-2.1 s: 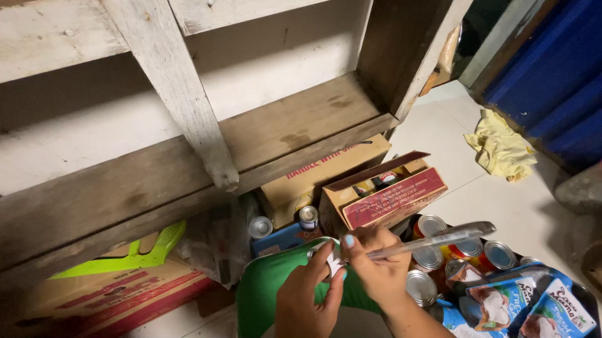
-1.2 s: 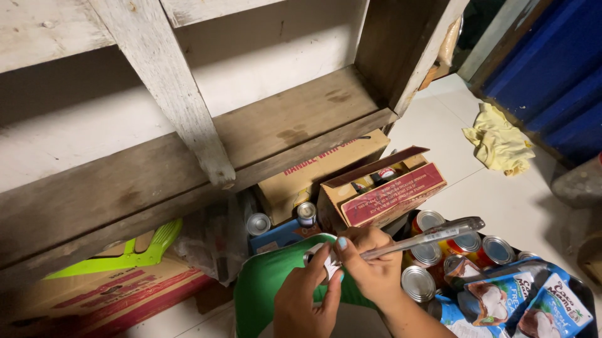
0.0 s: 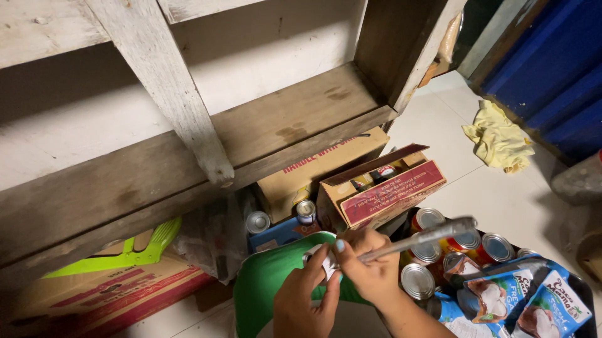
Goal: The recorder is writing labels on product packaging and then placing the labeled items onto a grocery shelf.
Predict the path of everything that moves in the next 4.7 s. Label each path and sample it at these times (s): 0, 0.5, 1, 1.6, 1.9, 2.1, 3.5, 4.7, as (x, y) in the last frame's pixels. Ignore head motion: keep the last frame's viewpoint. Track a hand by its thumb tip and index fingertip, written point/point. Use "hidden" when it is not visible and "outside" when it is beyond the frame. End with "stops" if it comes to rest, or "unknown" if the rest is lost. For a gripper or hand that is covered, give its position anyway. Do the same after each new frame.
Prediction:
clear ballpoint pen: (410, 241) (411, 244) (409, 245) (404, 233) (400, 236) (400, 236) (403, 238) (423, 256)
right hand: (341, 246)/(357, 260) (338, 245)/(352, 259) (337, 246)/(352, 259) (340, 243)/(354, 256) (335, 245)/(351, 259) (335, 245)/(352, 259) (338, 247)/(354, 261) (354, 253)/(364, 258)

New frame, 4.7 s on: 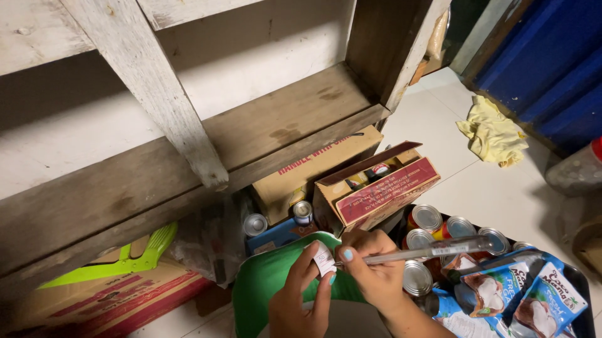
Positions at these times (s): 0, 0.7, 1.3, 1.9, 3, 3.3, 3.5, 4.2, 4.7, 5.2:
clear ballpoint pen: (416, 253) (412, 257) (408, 264) (409, 253) (406, 256) (406, 253) (409, 248) (406, 254) (407, 254) (405, 245)
right hand: (347, 252)/(357, 257) (339, 249)/(352, 258) (334, 251)/(345, 259) (337, 248)/(352, 259) (335, 251)/(350, 263) (334, 250)/(346, 260) (339, 249)/(357, 263) (335, 252)/(345, 261) (335, 249)/(350, 260) (337, 248)/(355, 261)

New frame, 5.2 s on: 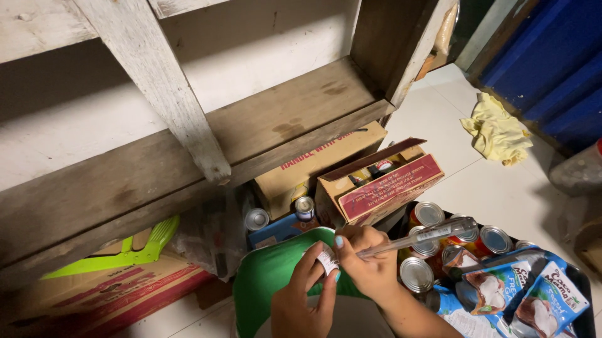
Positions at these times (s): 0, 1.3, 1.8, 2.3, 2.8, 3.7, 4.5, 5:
clear ballpoint pen: (408, 240) (410, 244) (409, 243) (410, 243) (409, 243) (413, 277) (458, 312) (494, 326)
small roll of white labels: (326, 259) (326, 260) (326, 261) (326, 260) (327, 260) (343, 254) (405, 262) (459, 273)
left hand: (336, 276)/(316, 244) (336, 276)/(318, 243) (336, 275)/(317, 245) (336, 276)/(317, 244) (337, 275)/(318, 245) (351, 274)/(339, 243) (408, 282)/(405, 253) (465, 290)/(467, 262)
right hand: (339, 243)/(357, 256) (338, 244)/(352, 257) (337, 244)/(353, 257) (338, 245)/(354, 258) (337, 244)/(355, 258) (368, 263)/(373, 252) (417, 277)/(434, 273) (471, 289)/(488, 290)

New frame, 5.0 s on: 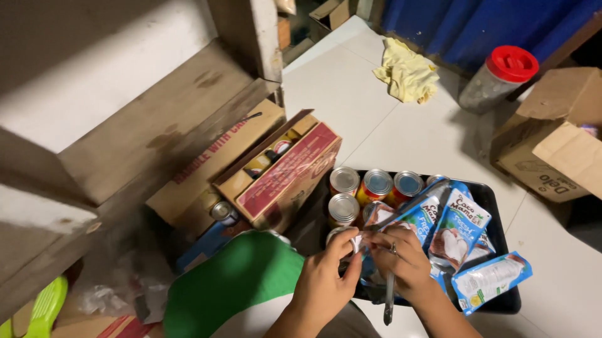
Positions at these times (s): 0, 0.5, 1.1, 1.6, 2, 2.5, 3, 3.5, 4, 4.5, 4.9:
clear ballpoint pen: (390, 282) (423, 265) (507, 249) (495, 249) (439, 224) (358, 226) (317, 241) (305, 238) (295, 248) (298, 238) (314, 208)
small roll of white labels: (353, 241) (386, 217) (401, 186) (400, 193) (349, 193) (278, 210) (250, 218) (227, 219) (203, 216) (207, 210) (186, 196)
blue Coco Mama pouch: (411, 223) (411, 223) (411, 223) (411, 225) (369, 224) (306, 240) (279, 247) (262, 243) (247, 240) (247, 234) (245, 217)
left hand: (360, 257)/(354, 230) (386, 232)/(381, 208) (406, 207)/(413, 199) (412, 213)/(404, 205) (362, 216)/(361, 203) (291, 232)/(291, 220) (264, 241)/(265, 227) (245, 244)/(240, 226) (227, 234)/(228, 232) (228, 229)/(228, 224) (206, 212)/(206, 207)
right hand: (370, 251)/(379, 250) (402, 237)/(411, 232) (476, 204)/(492, 202) (457, 210)/(472, 206) (391, 199)/(399, 189) (314, 217)/(318, 206) (273, 224)/(281, 218) (261, 226)/(272, 219) (245, 223)/(260, 220) (245, 219)/(263, 212) (268, 200)/(265, 181)

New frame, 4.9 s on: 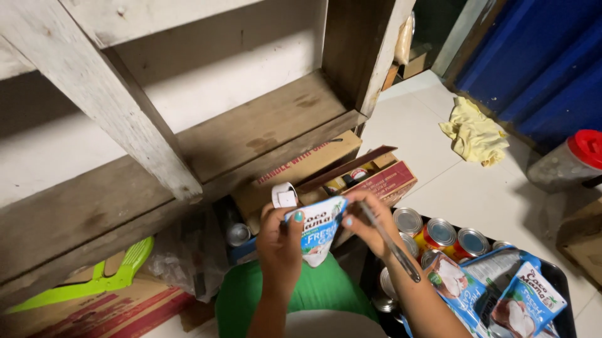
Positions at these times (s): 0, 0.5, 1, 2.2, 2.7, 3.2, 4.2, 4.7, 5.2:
clear ballpoint pen: (388, 239) (360, 198) (349, 131) (224, 121) (226, 126) (227, 125) hidden hidden hidden
small roll of white labels: (284, 196) (292, 116) (274, 103) (207, 140) (205, 142) (205, 142) (254, 186) (293, 223) (296, 240)
blue Coco Mama pouch: (317, 230) (325, 155) (317, 97) (187, 103) (186, 104) (184, 103) (179, 103) stops
left hand: (298, 216)/(297, 211) (308, 138)/(306, 132) (296, 121)/(288, 111) (215, 141)/(195, 130) (216, 142)/(194, 132) (214, 140)/(195, 132) (256, 197)/(240, 172) (297, 236)/(280, 209) (305, 256)/(288, 224)
right hand: (344, 220)/(346, 202) (321, 186)/(320, 165) (323, 117)/(321, 110) (202, 118)/(204, 114) (204, 119)/(204, 114) (204, 118)/(200, 111) (313, 258)/(310, 240) unknown

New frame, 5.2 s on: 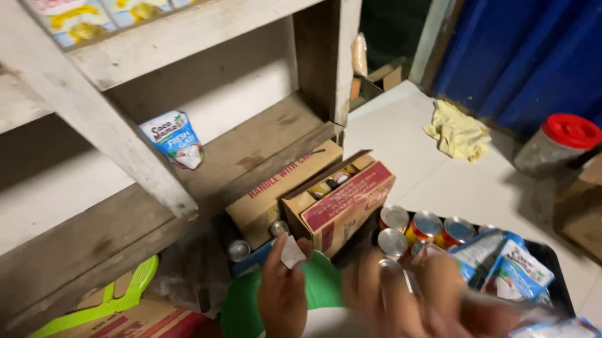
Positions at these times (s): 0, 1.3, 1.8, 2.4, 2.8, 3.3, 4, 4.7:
clear ballpoint pen: hidden (383, 316) (383, 314) (389, 318) (403, 315) (521, 307) (547, 296) (556, 291)
small roll of white labels: (291, 252) (340, 265) (348, 273) (349, 277) (352, 277) (368, 258) (440, 264) (431, 268)
blue Coco Mama pouch: (515, 274) (515, 274) (515, 274) (515, 274) (515, 274) (515, 274) (523, 305) (507, 310)
left hand: (300, 265)/(282, 238) (346, 283)/(347, 262) (348, 283)/(350, 260) (343, 273)/(339, 283) (342, 269)/(343, 277) (377, 271)/(373, 253) (450, 286)/(466, 280) (448, 286)/(452, 277)

